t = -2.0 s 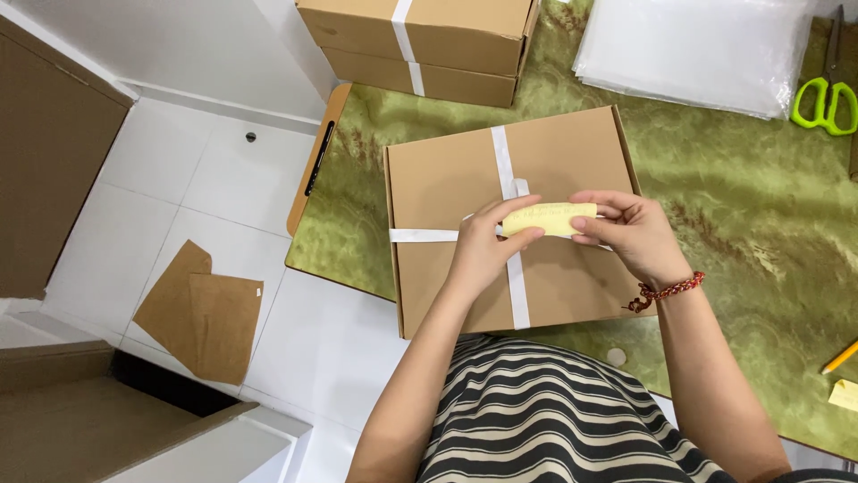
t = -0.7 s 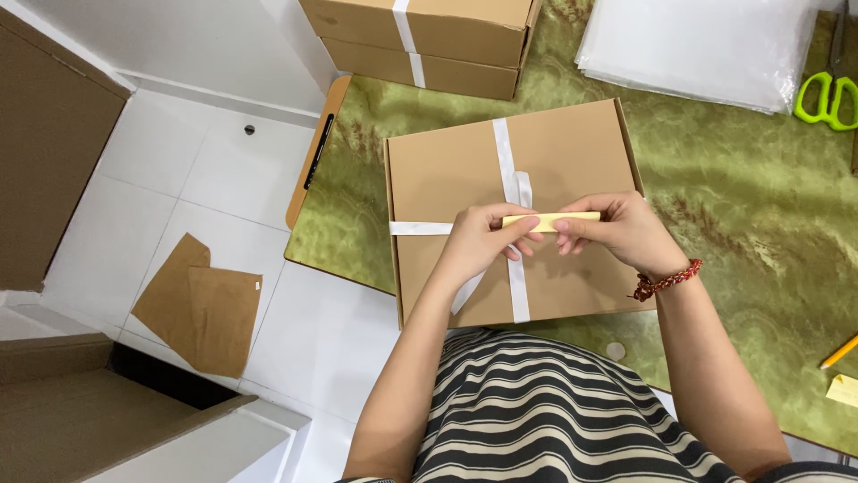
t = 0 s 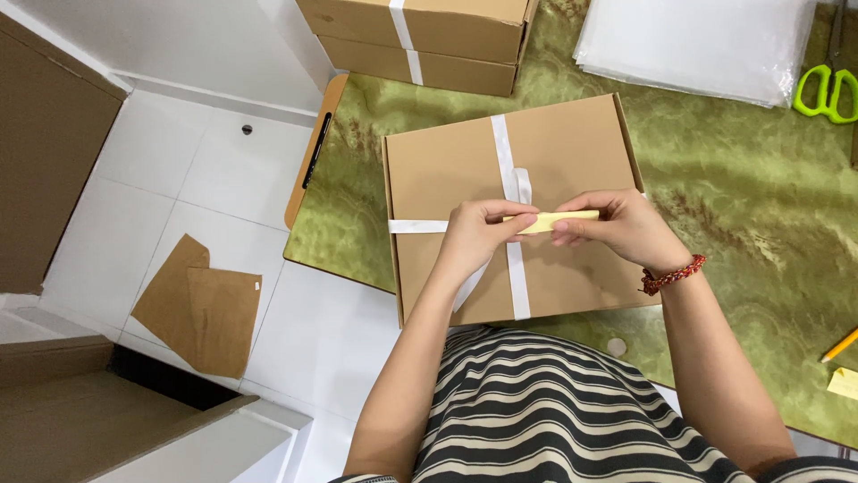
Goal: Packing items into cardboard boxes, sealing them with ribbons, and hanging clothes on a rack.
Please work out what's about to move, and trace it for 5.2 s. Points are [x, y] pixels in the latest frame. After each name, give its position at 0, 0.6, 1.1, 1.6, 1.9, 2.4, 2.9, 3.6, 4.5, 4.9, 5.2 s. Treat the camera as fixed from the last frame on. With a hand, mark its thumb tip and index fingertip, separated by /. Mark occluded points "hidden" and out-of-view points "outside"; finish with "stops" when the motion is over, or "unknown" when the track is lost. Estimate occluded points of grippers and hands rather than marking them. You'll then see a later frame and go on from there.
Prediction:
yellow paper slip: [551, 220] [547, 232] [568, 218] [679, 254] [762, 294] [850, 366] outside outside hidden hidden hidden
white ribbon: [515, 193] [515, 193] [515, 193] [515, 193] [515, 193] [515, 193] [515, 193] [515, 193] [515, 193] [518, 223] [517, 221]
left hand: [534, 220]/[537, 207] [541, 225]/[542, 214] [538, 207]/[533, 203] [648, 242]/[648, 233] [746, 282]/[744, 276] [826, 345]/[827, 339] outside [828, 334]/[836, 336] [626, 274]/[631, 269] [479, 266]/[477, 257] [506, 248]/[499, 234]
right hand: [558, 228]/[551, 213] [551, 224]/[545, 220] [574, 236]/[570, 210] [682, 254]/[681, 241] [770, 294]/[776, 294] outside outside outside [736, 271]/[735, 269] [560, 241]/[556, 222] [553, 226]/[553, 214]

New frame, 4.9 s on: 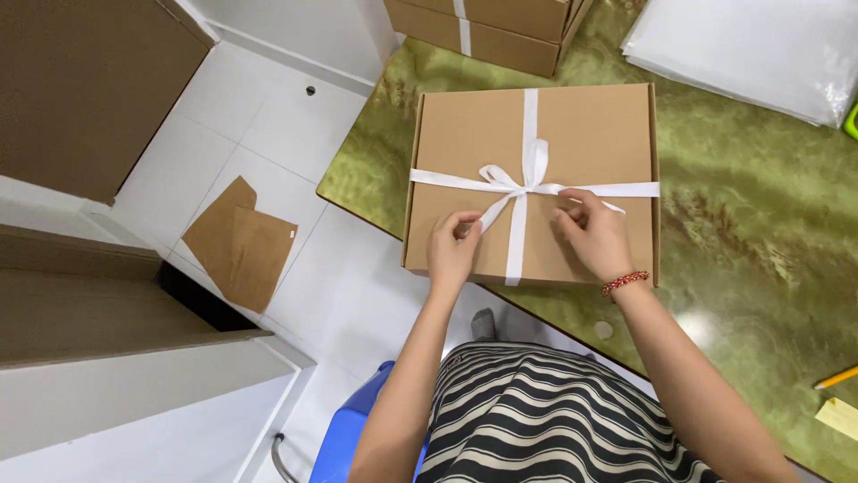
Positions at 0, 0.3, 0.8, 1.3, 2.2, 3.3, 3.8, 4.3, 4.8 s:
white ribbon: [523, 189] [524, 189] [504, 189] [517, 183] [523, 185] [594, 195] [572, 192] [580, 186] [525, 183]
left hand: [478, 223]/[479, 214] [508, 212]/[504, 197] [399, 189]/[397, 187] [397, 185]/[388, 165] [490, 193]/[491, 185] [502, 200]/[503, 176] [538, 166]/[532, 143] [583, 133]/[588, 139] [358, 48]/[360, 35]
right hand: [560, 215]/[561, 196] [557, 200]/[560, 189] [567, 197]/[572, 194] [613, 191]/[615, 189] [517, 220]/[532, 207] outside [603, 211]/[624, 185] [576, 214]/[595, 197] [582, 211]/[599, 200]

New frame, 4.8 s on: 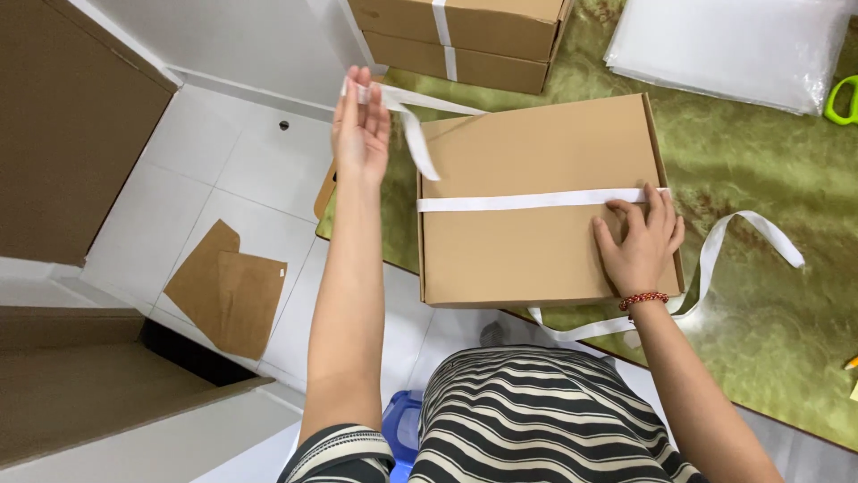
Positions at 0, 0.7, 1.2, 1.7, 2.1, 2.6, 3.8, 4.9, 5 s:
brown cardboard box: [543, 201] [546, 201] [581, 180] [594, 175] [580, 202] [599, 225] [684, 150] [744, 348] [744, 348]
white ribbon: [536, 200] [538, 198] [538, 198] [583, 158] [570, 174] [506, 134] [503, 213] [569, 387] [582, 395]
left hand: [357, 86]/[356, 72] [439, 207]/[424, 205] [458, 207]/[435, 205] [489, 202]/[445, 155] [560, 191]/[552, 166] [510, 135]/[515, 130] [524, 232]/[520, 229] [588, 400]/[573, 391] [614, 414]/[602, 403]
right hand: [596, 221]/[610, 208] [607, 215]/[611, 200] [719, 221]/[790, 216] [636, 232]/[627, 244] [651, 229]/[646, 237] [695, 234]/[677, 236] [729, 218]/[711, 240] [704, 428]/[704, 428] [709, 458]/[712, 454]

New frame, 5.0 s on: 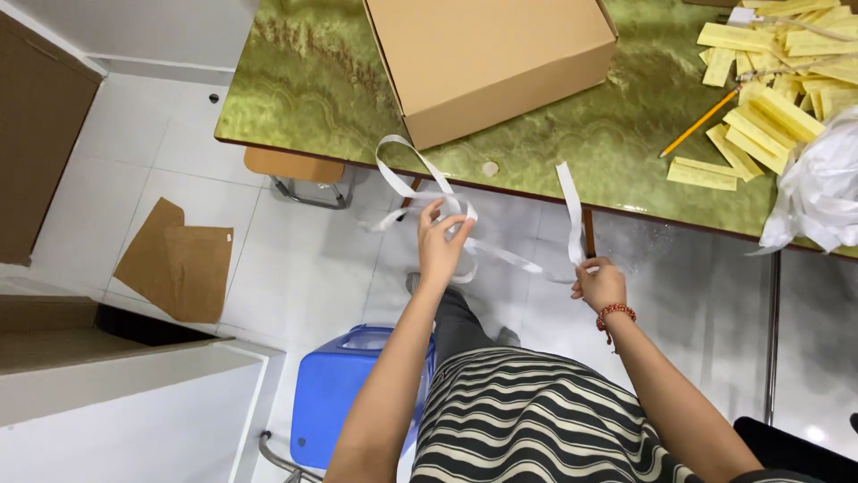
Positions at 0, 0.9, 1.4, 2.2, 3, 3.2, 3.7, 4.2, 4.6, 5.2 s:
white ribbon: [469, 241] [555, 177] [545, 197] [548, 199] [477, 218] [499, 216] [550, 191] [517, 237] [470, 227] [503, 218]
left hand: [472, 224]/[465, 221] [561, 175]/[564, 170] [562, 172]/[559, 179] [575, 191]/[586, 196] [426, 153]/[439, 140] [440, 171]/[465, 165] [514, 201]/[575, 220] [545, 196]/[569, 194] [433, 141]/[465, 130] [426, 174]/[470, 167]
right hand: [576, 270]/[581, 269] [600, 148]/[567, 125] [559, 169]/[540, 151] [584, 145]/[552, 127] [525, 276]/[513, 287] [535, 262]/[516, 267] [555, 147]/[541, 109] [498, 212]/[497, 225] [507, 265]/[485, 270] [523, 251]/[510, 238]

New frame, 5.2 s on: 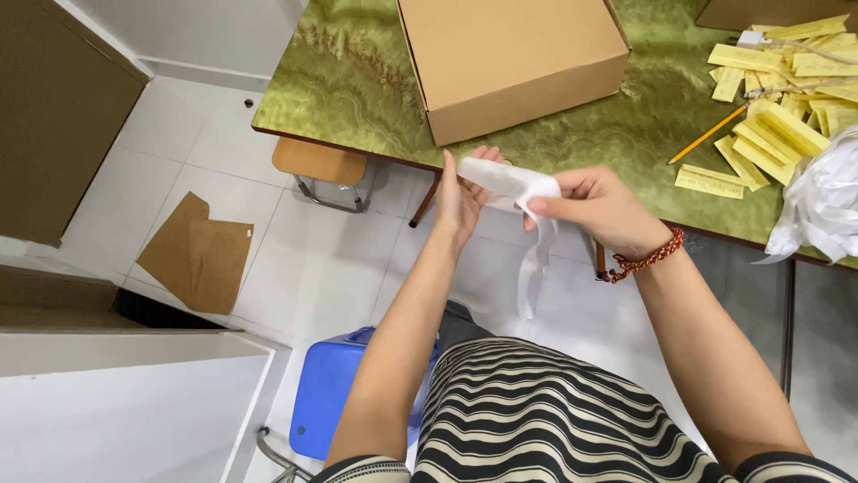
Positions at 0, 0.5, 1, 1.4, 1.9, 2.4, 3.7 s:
white ribbon: [516, 188] [568, 159] [611, 155] [708, 180] outside [851, 183] outside
left hand: [446, 147]/[487, 146] [549, 177]/[555, 176] [596, 192]/[604, 152] [685, 238]/[683, 259] [797, 177]/[821, 168] [811, 164]/outside [849, 92]/[828, 102]
right hand: [533, 208]/[521, 197] [569, 137]/[555, 111] [615, 143]/[606, 112] [756, 128]/[739, 114] outside [835, 244]/[837, 241] [822, 208]/[850, 199]

